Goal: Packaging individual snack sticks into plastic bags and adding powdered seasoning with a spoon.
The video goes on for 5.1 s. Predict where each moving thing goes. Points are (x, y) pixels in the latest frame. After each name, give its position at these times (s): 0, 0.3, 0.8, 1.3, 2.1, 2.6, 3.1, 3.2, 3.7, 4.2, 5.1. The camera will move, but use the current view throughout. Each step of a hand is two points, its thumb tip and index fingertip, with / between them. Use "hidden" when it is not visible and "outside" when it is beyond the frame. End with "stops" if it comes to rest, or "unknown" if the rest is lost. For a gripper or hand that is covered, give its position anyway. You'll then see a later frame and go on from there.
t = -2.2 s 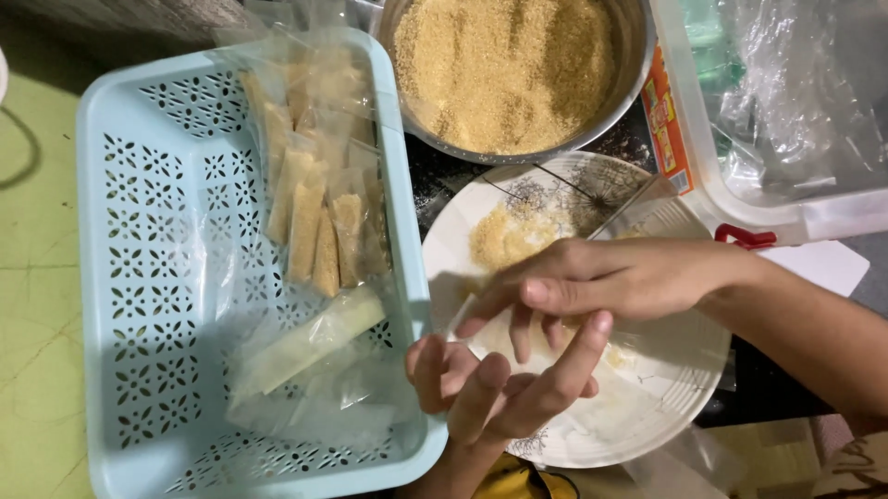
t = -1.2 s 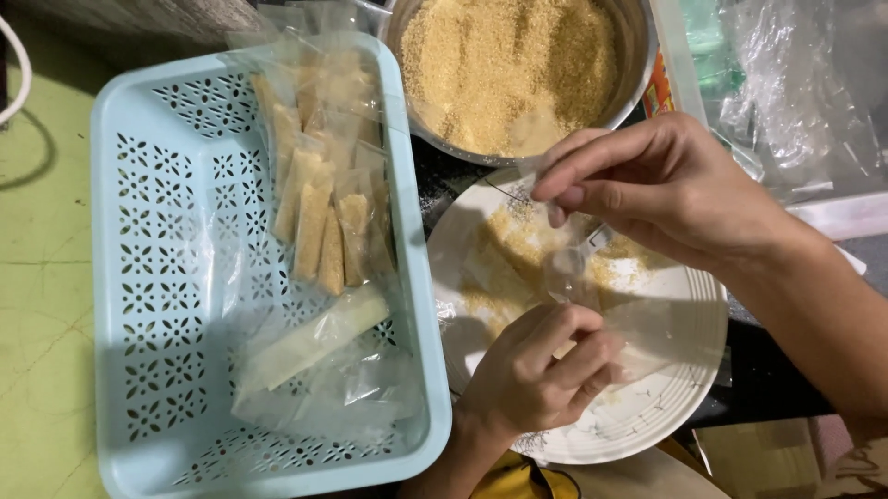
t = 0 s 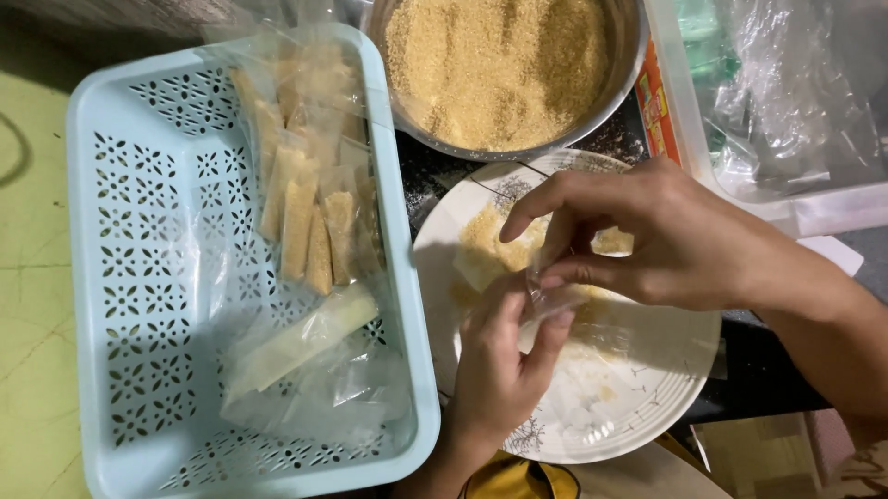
narrow clear plastic bag: (541, 302) (534, 299) (545, 303) (545, 297) (546, 298) (542, 283) (531, 291) (528, 294) (528, 298) (526, 293) (525, 288)
small grey measuring spoon: (578, 242) (578, 242) (578, 242) (578, 242) (578, 242) (578, 242) (565, 237) (558, 223) (597, 23) (557, 23) (534, 96)
left hand: (563, 309)/(558, 288) (545, 303)/(560, 279) (535, 298)/(542, 297) (547, 299)/(539, 300) (537, 292)/(536, 276) (533, 295)/(520, 263) (539, 295)/(527, 280) (540, 296)/(529, 287) (544, 297)/(533, 288) (553, 295)/(538, 284) (542, 292)/(528, 281)
right hand: (545, 280)/(514, 235) (555, 285)/(525, 235) (549, 292)/(528, 250) (572, 288)/(552, 252) (576, 294)/(559, 260) (570, 226)/(547, 229) (593, 237)/(562, 218) (598, 234)/(577, 217) (627, 6)/(622, 19) (585, 1)/(531, 9) (529, 94)/(533, 101)

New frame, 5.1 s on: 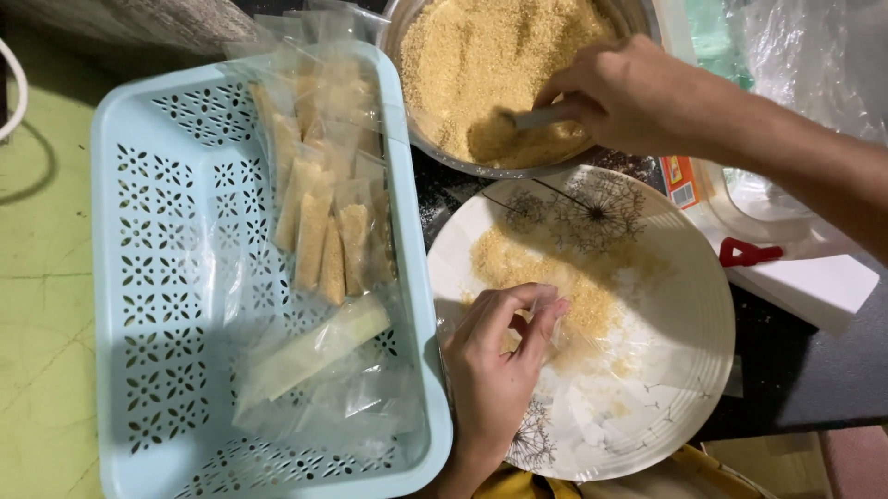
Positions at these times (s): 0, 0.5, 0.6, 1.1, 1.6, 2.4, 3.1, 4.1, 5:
narrow clear plastic bag: (541, 305) (549, 292) (550, 290) (544, 301) (547, 296) (542, 304) (558, 296) (548, 301) (548, 304)
small grey measuring spoon: (552, 115) (588, 152) (604, 178) (631, 229) (627, 242) (537, 115) (638, 218) (636, 198) (587, 128)
right hand: (546, 112)/(550, 118) (603, 156)/(577, 143) (616, 196)/(596, 181) (634, 228)/(617, 203) (634, 240)/(623, 228) (545, 109)/(536, 112) (649, 230)/(612, 211) (660, 182)/(631, 194) (609, 137)/(588, 129)

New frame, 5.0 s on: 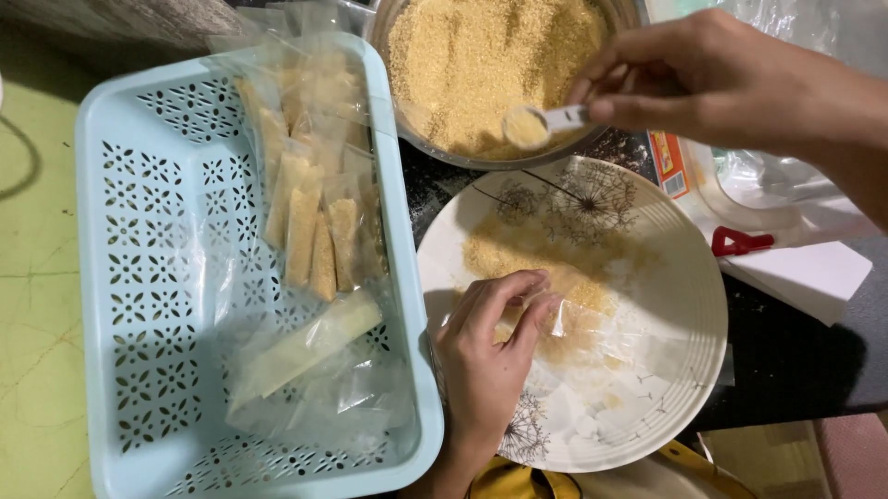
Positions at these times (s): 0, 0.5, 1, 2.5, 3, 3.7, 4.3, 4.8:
small grey measuring spoon: (580, 115) (628, 235) (623, 233) (626, 209) (616, 226) (608, 228) (525, 111) (597, 136)
right hand: (603, 123)/(582, 116) (627, 229)/(613, 216) (632, 226)/(622, 217) (633, 221)/(606, 197) (614, 232)/(607, 204) (614, 221)/(635, 222) (532, 101)/(517, 109) (615, 162)/(590, 132)

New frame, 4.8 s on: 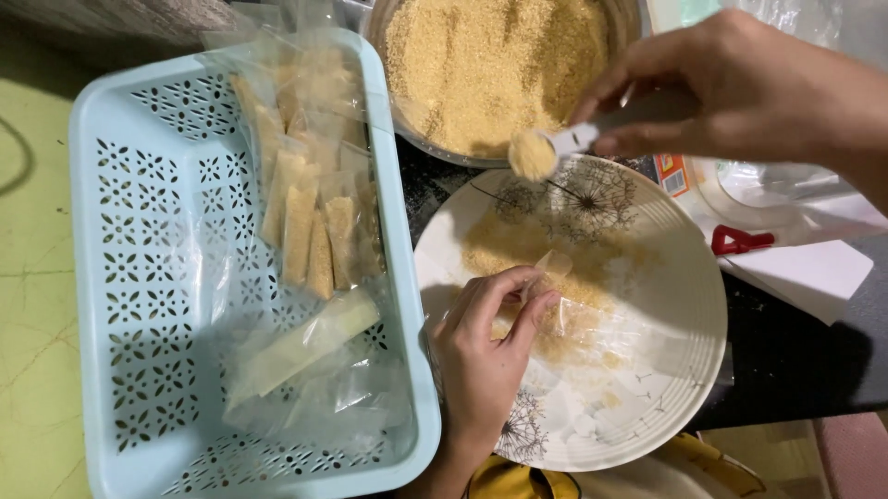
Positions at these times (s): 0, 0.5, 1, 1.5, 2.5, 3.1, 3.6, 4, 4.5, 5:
narrow clear plastic bag: (544, 281) (538, 287) (540, 286) (542, 285) (542, 282) (540, 286) (539, 289) (553, 293) (547, 301) (539, 287)
small grey measuring spoon: (597, 130) (614, 216) (612, 224) (592, 156) (599, 154) (615, 222) (609, 239) (561, 111) (513, 109) (591, 164)
left hand: (550, 299)/(533, 276) (553, 298)/(529, 277) (554, 297)/(532, 277) (551, 297)/(526, 275) (549, 300)/(527, 276) (545, 298)/(522, 281) (552, 300)/(525, 274) (560, 309)/(539, 284) (562, 315)/(539, 289) (556, 303)/(532, 274)
right hand: (615, 157)/(590, 126) (627, 223)/(598, 193) (625, 220)/(621, 203) (629, 153)/(615, 145) (621, 170)/(594, 154) (623, 224)/(608, 199) (624, 239)/(615, 223) (570, 105)/(554, 96) (524, 104)/(506, 106) (611, 186)/(576, 153)

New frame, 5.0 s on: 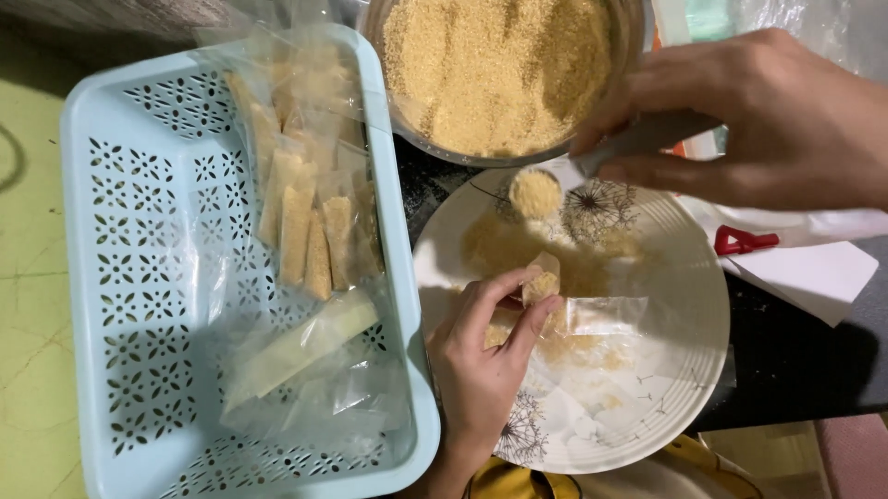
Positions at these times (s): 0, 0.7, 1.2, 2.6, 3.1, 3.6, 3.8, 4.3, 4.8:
small grey measuring spoon: (594, 161) (610, 214) (606, 226) (596, 147) (609, 218) (606, 233) (600, 210) (515, 111) (587, 160)
right hand: (614, 183)/(578, 150) (612, 215)/(599, 201) (621, 208)/(600, 216) (613, 172)/(571, 141) (618, 213)/(593, 200) (634, 216)/(590, 218) (623, 198)/(613, 208) (512, 107)/(495, 101) (604, 181)/(570, 154)

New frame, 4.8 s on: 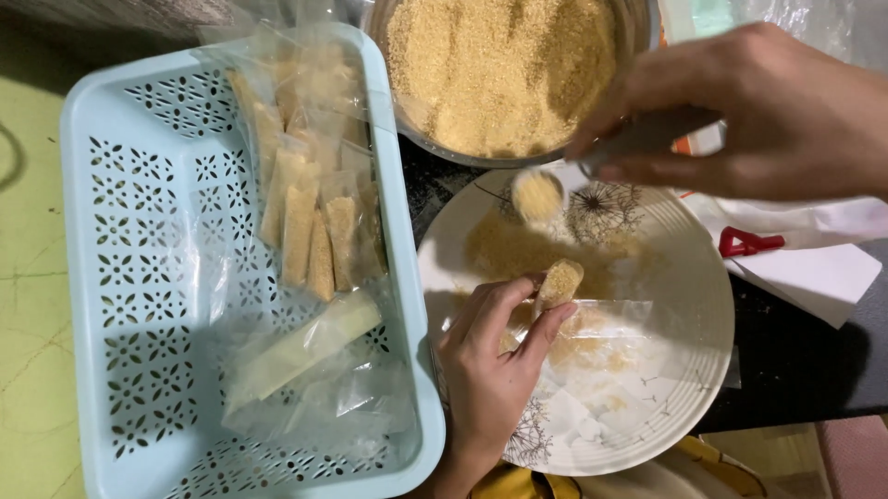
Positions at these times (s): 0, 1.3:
narrow clear plastic bag: (556, 288) (535, 283)
small grey measuring spoon: (597, 162) (629, 264)
left hand: (563, 310)/(536, 291) (531, 305)/(522, 265)
right hand: (615, 183)/(579, 156) (596, 245)/(565, 227)

